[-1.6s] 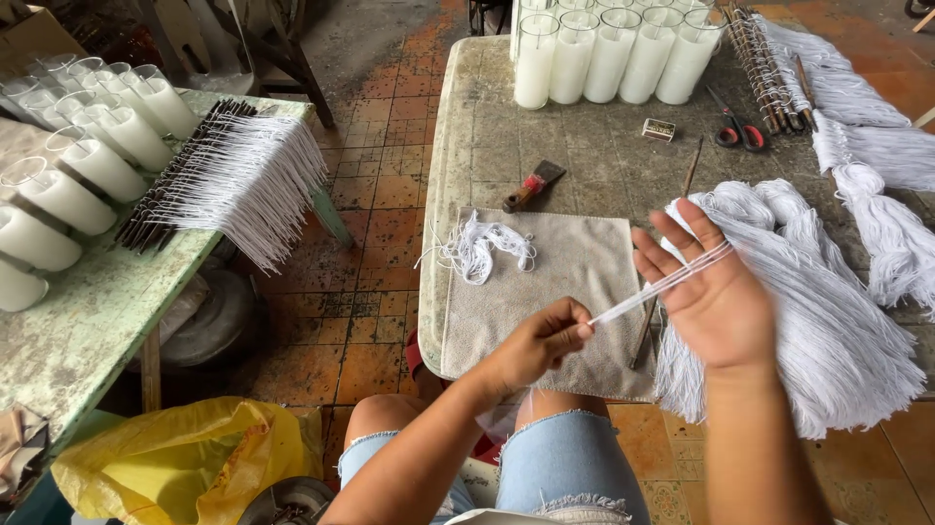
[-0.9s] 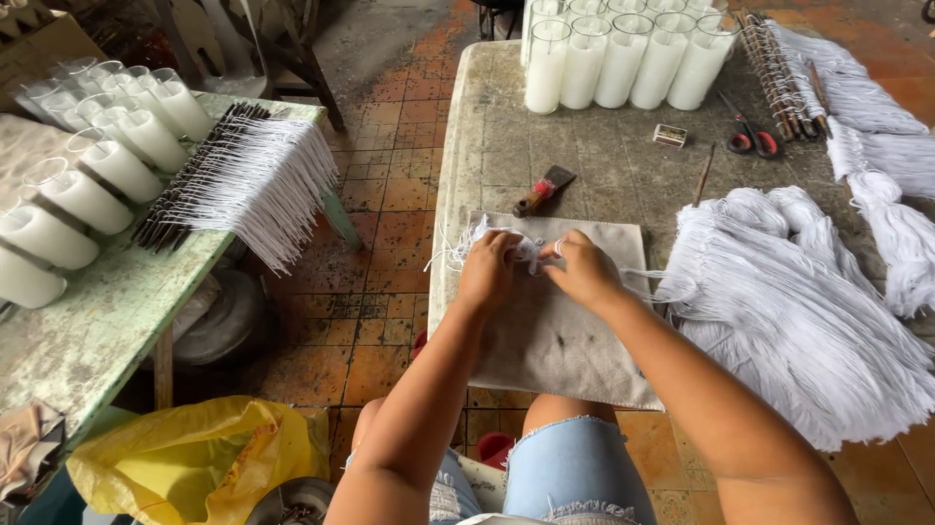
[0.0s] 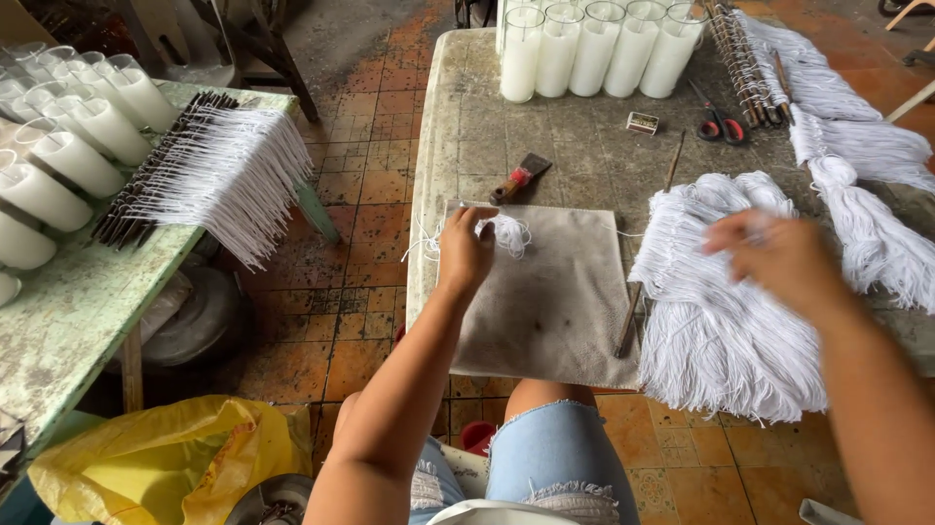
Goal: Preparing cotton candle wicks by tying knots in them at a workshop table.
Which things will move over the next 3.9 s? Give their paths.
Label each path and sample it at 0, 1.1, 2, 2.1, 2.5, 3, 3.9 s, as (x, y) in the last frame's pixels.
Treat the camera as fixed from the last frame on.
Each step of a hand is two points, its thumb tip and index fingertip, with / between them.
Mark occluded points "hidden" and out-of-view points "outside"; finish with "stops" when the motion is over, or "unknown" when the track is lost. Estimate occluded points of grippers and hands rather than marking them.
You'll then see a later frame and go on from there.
bunch of white cotton wick strings: (752, 238) (703, 295) (702, 310) (700, 310) (696, 311) (723, 286) (570, 302)
left hand: (496, 233)/(502, 216) (466, 282)/(465, 285) (466, 311)/(462, 310) (463, 314)/(459, 313) (468, 323)/(463, 318) (450, 298)/(453, 309) (573, 306)/(573, 300)
right hand: (727, 238)/(722, 236) (697, 300)/(700, 298) (741, 292)/(747, 297) (739, 293)/(744, 298) (738, 289)/(745, 297) (702, 281)/(710, 280) (573, 301)/(566, 297)

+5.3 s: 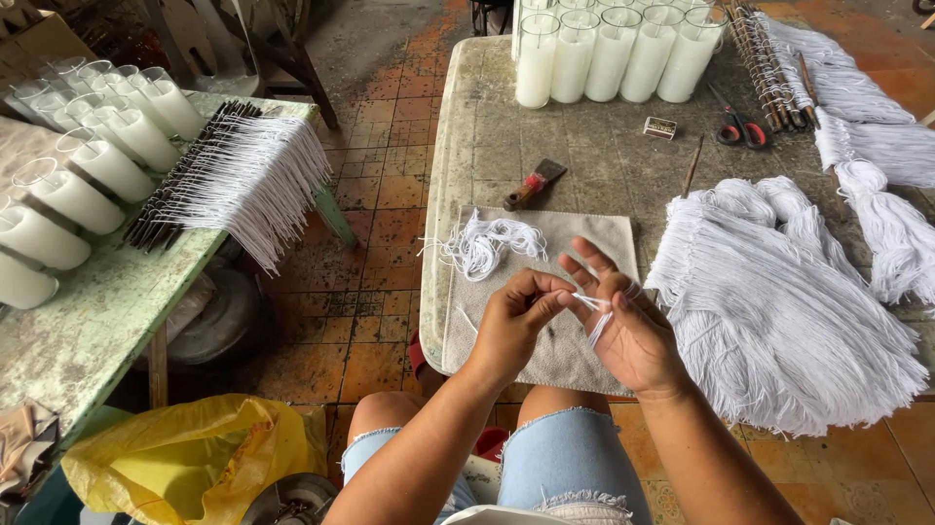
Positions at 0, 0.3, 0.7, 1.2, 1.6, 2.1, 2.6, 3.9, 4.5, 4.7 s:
bunch of white cotton wick strings: (596, 311) (587, 314) (744, 254) (565, 227) (617, 241) (879, 261) (709, 283) (714, 342) (741, 321) (773, 308)
left hand: (574, 290)/(575, 289) (591, 301)/(589, 291) (543, 288)/(546, 283) (515, 249)/(521, 220) (517, 255)/(516, 224) (514, 247)/(516, 219) (582, 270)/(584, 285) (470, 305)/(466, 305) (469, 311)/(466, 303) (455, 298)/(451, 294)
right hand: (615, 297)/(606, 319) (556, 377)/(535, 331) (915, 200)/(903, 195) (543, 241)/(548, 238) (592, 201)/(591, 199) (900, 164)/(884, 169) (671, 249)/(673, 254) (743, 291)/(750, 301) (784, 271)/(777, 279) (768, 260)/(777, 260)

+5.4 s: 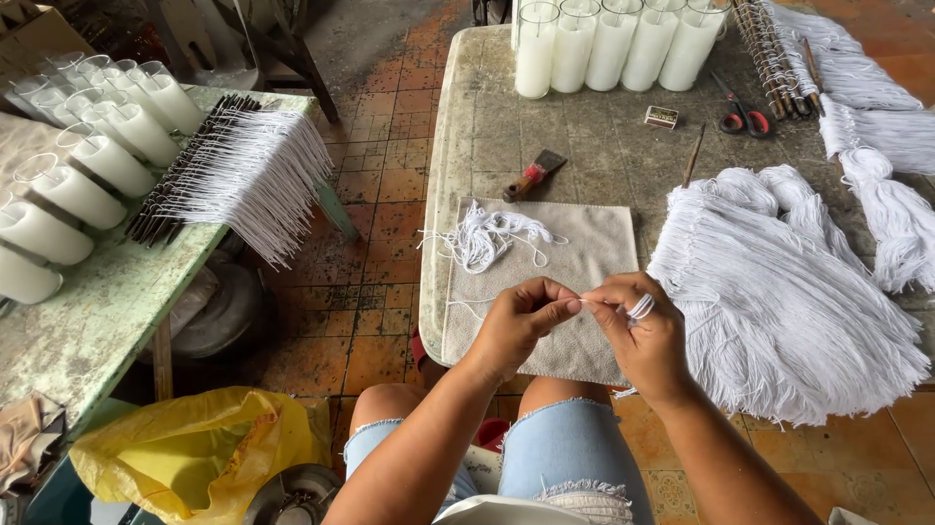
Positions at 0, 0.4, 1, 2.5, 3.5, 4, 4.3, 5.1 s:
bunch of white cotton wick strings: (636, 306) (597, 317) (633, 304) (620, 226) (692, 254) (734, 270) (732, 300) (728, 316)
left hand: (584, 305)/(579, 301) (580, 308)/(579, 303) (577, 305)/(574, 299) (527, 240)/(523, 240) (537, 240)/(538, 217) (538, 282)/(534, 293) (456, 283)/(451, 288) (484, 291)/(483, 286)
right hand: (591, 298)/(589, 296) (580, 309)/(577, 304) (589, 301)/(594, 297) (583, 238)/(584, 198) unknown

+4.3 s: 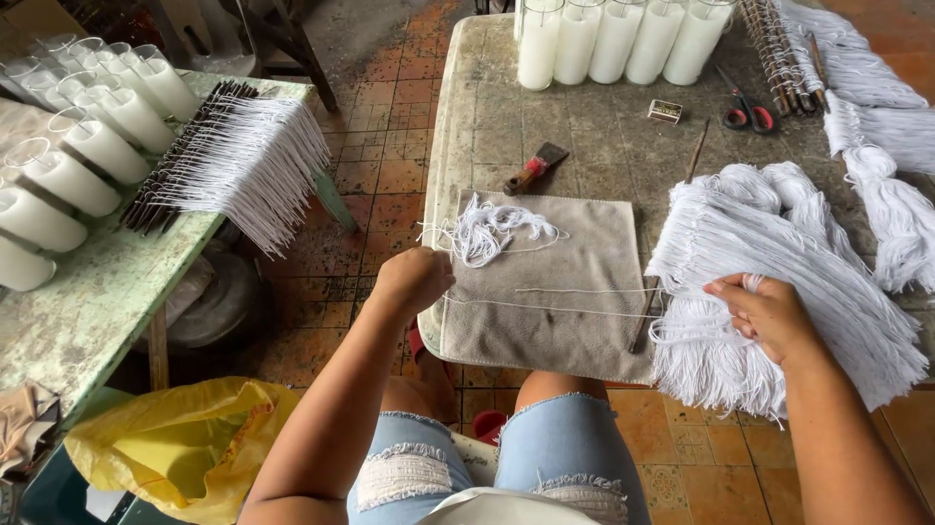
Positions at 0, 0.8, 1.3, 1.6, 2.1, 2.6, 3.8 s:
bunch of white cotton wick strings: (730, 296) (726, 312) (722, 312) (763, 313) (624, 303) (584, 327) (630, 296)
left hand: (452, 274)/(448, 280) (481, 284)/(480, 278) (474, 299)/(471, 292) (469, 292)/(466, 286) (599, 306)/(600, 269) (588, 316)/(587, 308) (576, 298)/(573, 292)
right hand: (711, 287)/(712, 290) (756, 289)/(761, 292) (749, 288)/(754, 292) (797, 276)/(793, 272) (578, 299)/(578, 297) (583, 301)/(571, 311) (622, 287)/(612, 301)

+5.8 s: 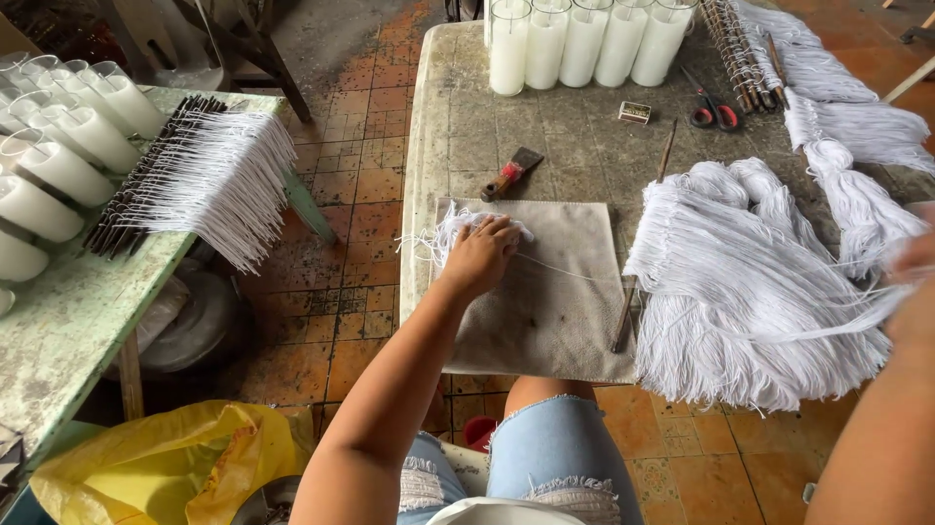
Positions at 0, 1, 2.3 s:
bunch of white cotton wick strings: (869, 306) (717, 288) (708, 306)
left hand: (519, 243)/(521, 223) (526, 288)/(527, 283) (477, 335)/(470, 330)
right hand: (855, 242)/(854, 220) (689, 292)/(687, 298) (730, 285)/(736, 292)

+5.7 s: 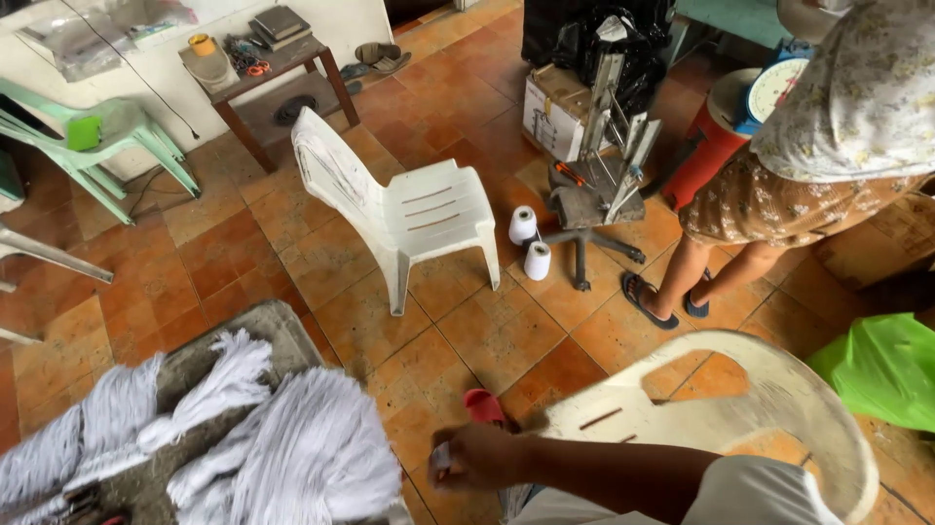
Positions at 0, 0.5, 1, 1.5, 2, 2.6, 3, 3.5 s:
bunch of white cotton wick strings: (440, 458) (401, 323) (476, 238) (463, 206) (500, 218) (522, 255) (561, 255) (577, 256)
right hand: (440, 484)/(436, 485) (413, 334)/(405, 335) (467, 249)/(465, 247) (445, 208)/(446, 205) (479, 208)/(476, 205) (523, 252)/(529, 256) (541, 243)/(541, 249) (555, 243)/(552, 244)

